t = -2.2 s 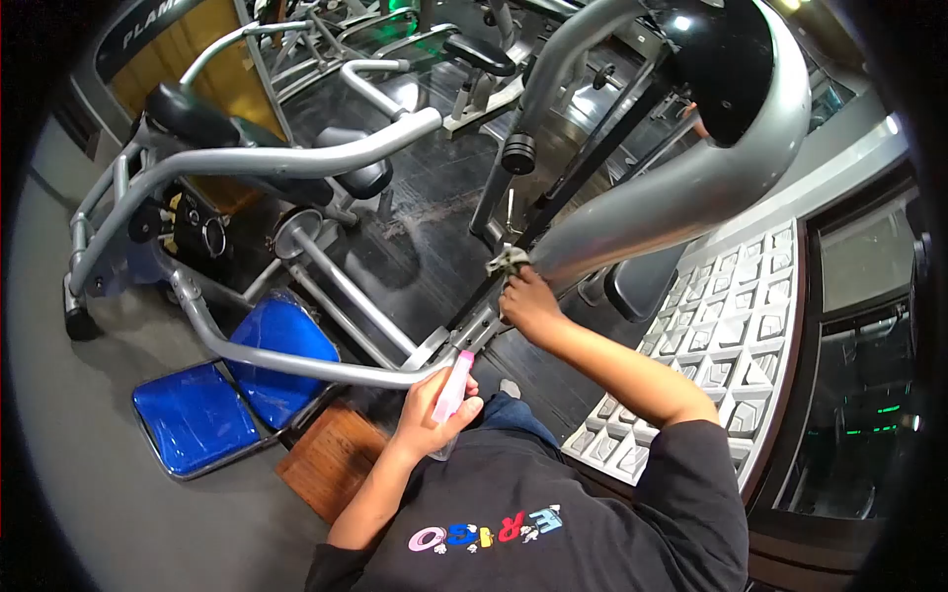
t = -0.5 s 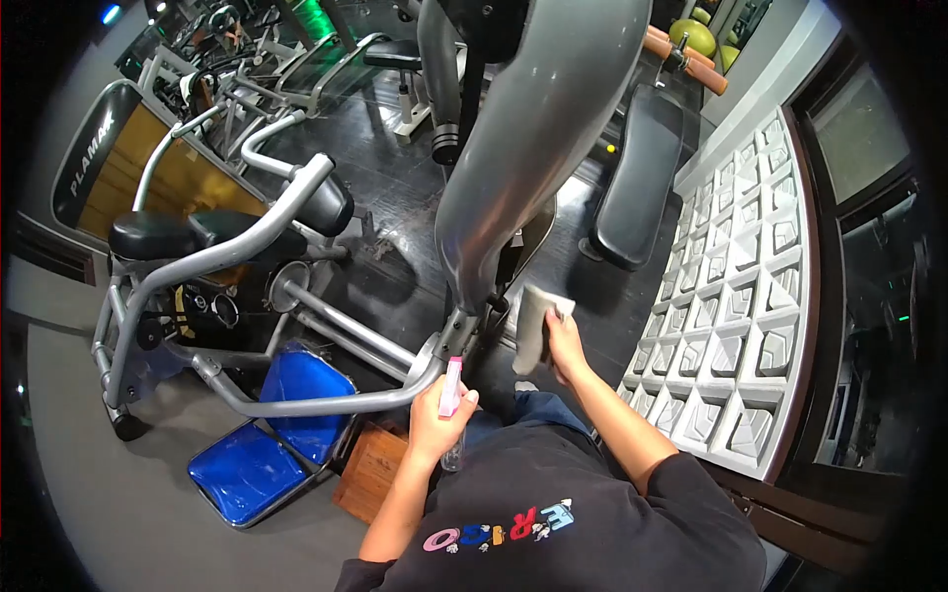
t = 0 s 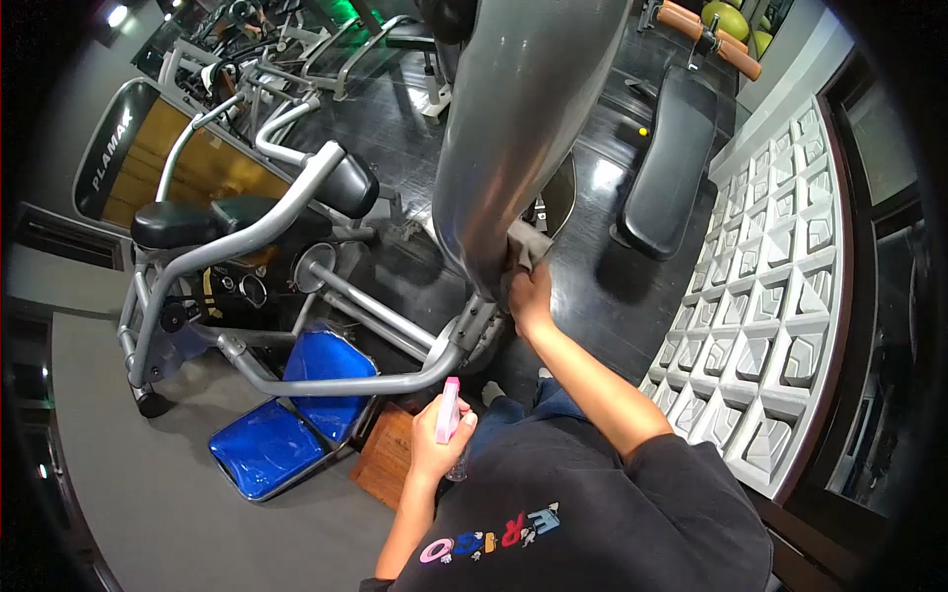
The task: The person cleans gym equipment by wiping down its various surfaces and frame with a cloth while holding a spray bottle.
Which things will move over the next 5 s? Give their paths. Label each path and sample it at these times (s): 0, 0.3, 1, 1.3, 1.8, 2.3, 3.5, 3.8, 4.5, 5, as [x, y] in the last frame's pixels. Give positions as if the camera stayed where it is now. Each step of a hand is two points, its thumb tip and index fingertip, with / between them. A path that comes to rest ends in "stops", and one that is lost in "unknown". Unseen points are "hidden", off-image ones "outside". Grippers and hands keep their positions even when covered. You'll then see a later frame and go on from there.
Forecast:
beige cleaning cloth: [527, 243] [496, 300] [423, 363] [446, 346] [445, 368] [445, 359] [512, 404] [518, 376] [482, 360] [472, 408]
pink-topped spray bottle: [449, 416] [454, 407] [400, 432] [438, 417] [429, 407] [449, 407] [566, 347] [544, 318] [507, 395] [546, 331]
left hand: [473, 415]/[462, 409] [482, 408]/[471, 398] [415, 442]/[425, 400] [448, 422]/[455, 389] [438, 399]/[424, 364] [466, 395]/[438, 368] [490, 453]/[450, 381] [472, 372]/[479, 338] [450, 407]/[487, 369] [454, 416]/[444, 382]
right hand: [519, 265]/[518, 242] [489, 310]/[488, 284] [427, 355]/[420, 347] [439, 348]/[450, 350] [473, 417]/[464, 373] [482, 449]/[462, 403] [535, 379]/[533, 361] [526, 342]/[539, 331] [523, 403]/[504, 383] [531, 366]/[535, 355]

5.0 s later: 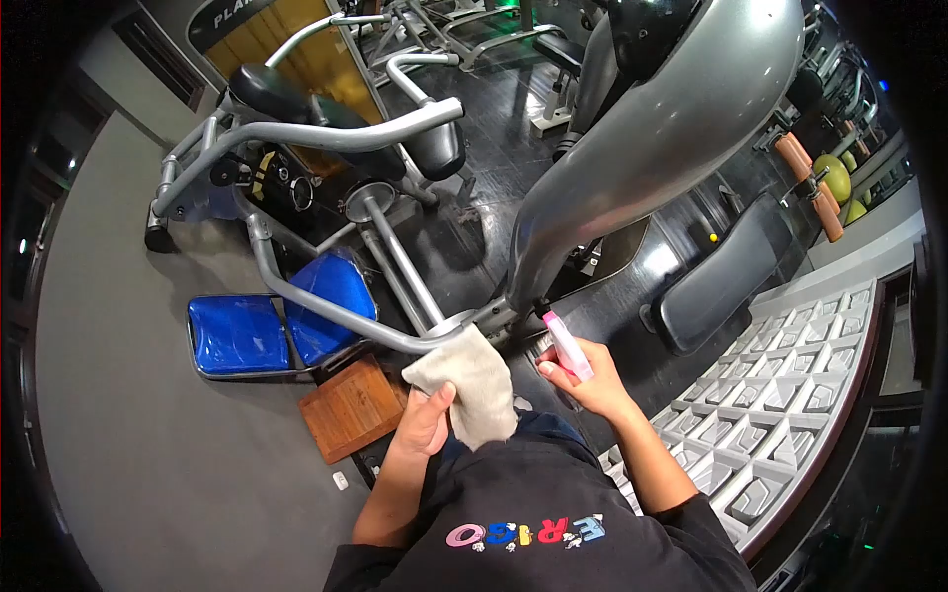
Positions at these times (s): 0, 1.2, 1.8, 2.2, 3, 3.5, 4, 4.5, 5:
beige cleaning cloth: [468, 382] [411, 300] [459, 288] [444, 298] [529, 230] [534, 224] [537, 206] [495, 298] [484, 252]
pink-topped spray bottle: [566, 348] [492, 356] [483, 347] [484, 352] [490, 402] [497, 410] [530, 402] [586, 442] [580, 434]
left hand: [450, 379]/[454, 348] [395, 287]/[418, 288] [449, 270]/[468, 280] [437, 282]/[454, 291] [521, 232]/[536, 237] [523, 233]/[535, 245] [544, 234]/[539, 192] [493, 292]/[495, 298] [455, 252]/[491, 249]
right hand: [539, 371]/[545, 364] [474, 344]/[485, 349] [471, 334]/[487, 345] [469, 341]/[485, 351] [476, 391]/[488, 400] [480, 398]/[493, 403] [510, 397]/[523, 397] [571, 439]/[576, 439] [566, 432]/[573, 432]

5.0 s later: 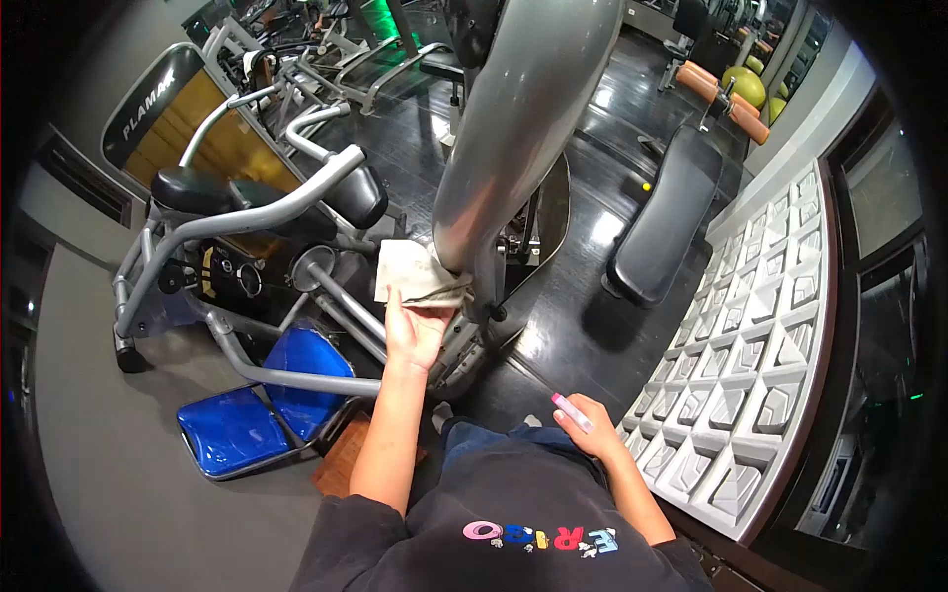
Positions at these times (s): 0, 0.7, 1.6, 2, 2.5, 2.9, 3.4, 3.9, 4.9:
beige cleaning cloth: [418, 277] [440, 285] [482, 291] [353, 288] [408, 398] [379, 375] [350, 366] [370, 362] [394, 369]
pink-topped spray bottle: [572, 413] [571, 426] [588, 435] [558, 423] [496, 407] [424, 374] [379, 356] [424, 379] [474, 375]
left hand: [391, 286]/[424, 272] [418, 292]/[428, 278] [451, 292]/[468, 282] [318, 303]/[337, 276] [370, 390]/[394, 379] [376, 379]/[387, 363] [308, 342]/[363, 338] [357, 347]/[383, 346] [381, 352]/[402, 356]
right hand: [557, 416]/[564, 414] [557, 427]/[563, 428] [572, 435]/[577, 434] [543, 426]/[550, 423] [477, 415]/[490, 412] [400, 392]/[411, 375] [361, 367]/[368, 362] [407, 381]/[419, 380] [459, 368]/[473, 382]

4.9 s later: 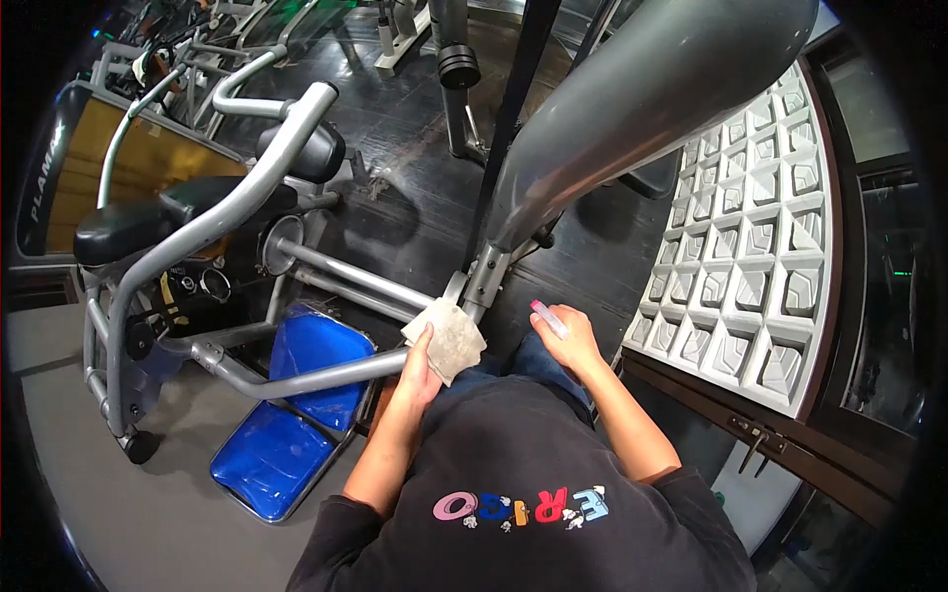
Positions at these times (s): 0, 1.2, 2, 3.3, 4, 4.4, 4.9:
beige cleaning cloth: [447, 337] [411, 348] [493, 258] [481, 295] [473, 250] [467, 247] [436, 274]
pink-topped spray bottle: [550, 320] [512, 364] [598, 360] [604, 354] [609, 364] [632, 362] [602, 356]
left hand: [428, 324]/[449, 318] [401, 335]/[412, 331] [496, 270]/[488, 243] [484, 312]/[499, 290] [482, 249]/[480, 247] [473, 250]/[467, 259] [457, 278]/[450, 274]
right hand: [534, 317]/[547, 326] [501, 368]/[513, 366] [584, 362]/[594, 363] [591, 358]/[600, 357] [596, 371]/[605, 369] [618, 367]/[626, 366] [590, 363]/[597, 361]

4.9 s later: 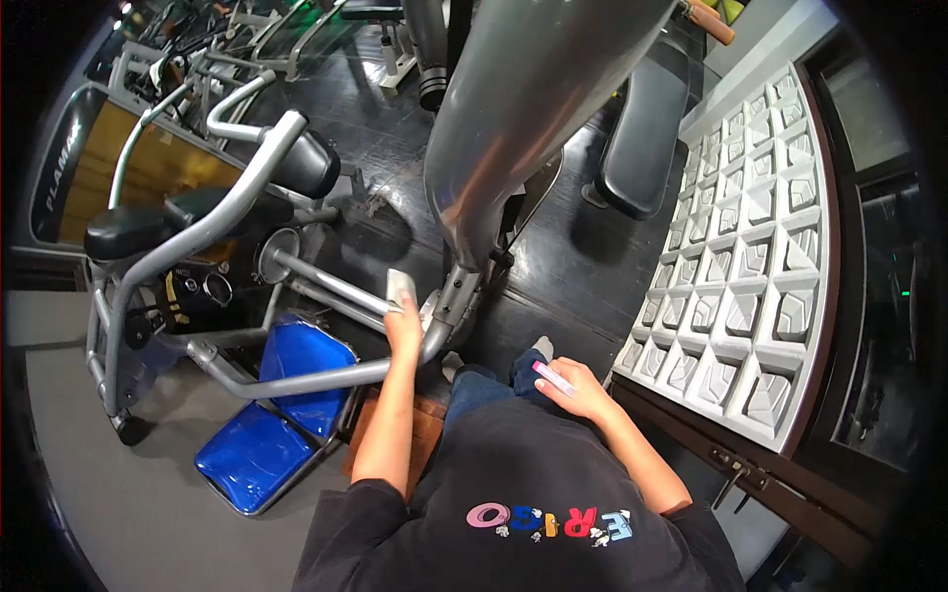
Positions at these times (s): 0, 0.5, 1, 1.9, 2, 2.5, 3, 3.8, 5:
beige cleaning cloth: [400, 290] [480, 321] [492, 311] [461, 379] [461, 375] [413, 390] [380, 361] [411, 310] [433, 329]
pink-topped spray bottle: [554, 379] [576, 424] [562, 419] [517, 394] [506, 387] [467, 369] [461, 381] [494, 398] [589, 384]
left hand: [418, 295]/[414, 291] [479, 328]/[475, 322] [487, 310]/[489, 302] [464, 377]/[456, 372] [459, 374]/[458, 371] [408, 393]/[416, 384] [371, 349]/[384, 347] [434, 322]/[440, 297] [447, 351]/[448, 319]
right hand: [539, 385]/[550, 383] [560, 424]/[570, 426] [548, 417]/[558, 420] [498, 397]/[512, 397] [488, 390]/[503, 389] [454, 372]/[471, 377] [447, 385]/[464, 387] [478, 402]/[494, 403] [577, 393]/[589, 389]

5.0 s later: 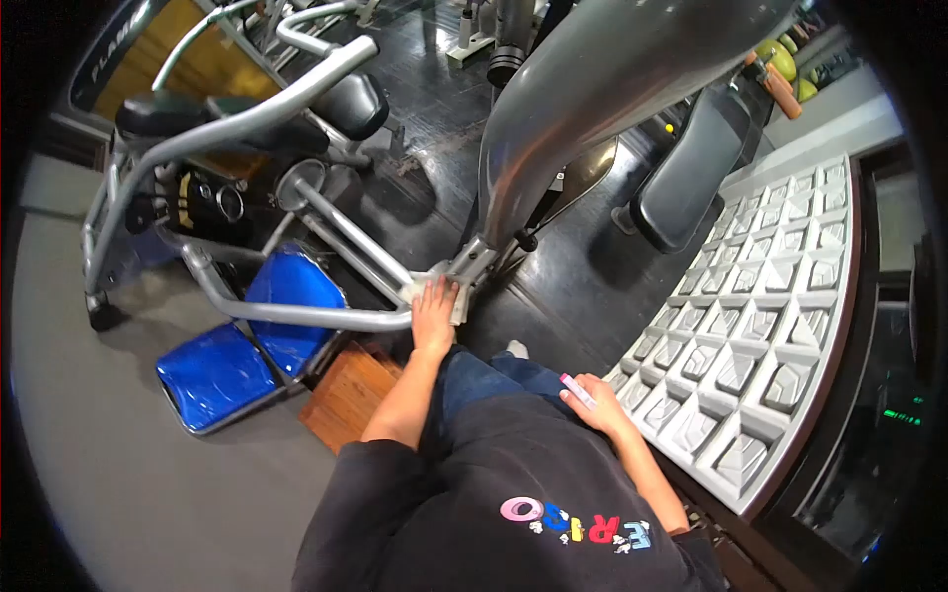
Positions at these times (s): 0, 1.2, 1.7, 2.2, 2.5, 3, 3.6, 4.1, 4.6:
beige cleaning cloth: [436, 293] [456, 297] [337, 283] [433, 274] [431, 290] [402, 315] [476, 232] [447, 224] [467, 237]
pink-topped spray bottle: [578, 391] [554, 399] [529, 388] [512, 390] [494, 391] [446, 350] [537, 365] [598, 363] [599, 382]
left hand: [443, 319]/[454, 287] [426, 302]/[437, 285] [351, 297]/[350, 288] [436, 272]/[434, 280] [427, 305]/[432, 286] [398, 330]/[414, 312] [473, 242]/[472, 239] [445, 232]/[445, 232] [469, 238]/[468, 242]
right hand: [563, 395]/[575, 396] [539, 403]/[551, 397] [513, 392]/[526, 386] [495, 393]/[510, 390] [475, 390]/[490, 389] [430, 352]/[446, 352] [520, 365]/[534, 368] [581, 366]/[594, 367] [584, 383]/[596, 385]

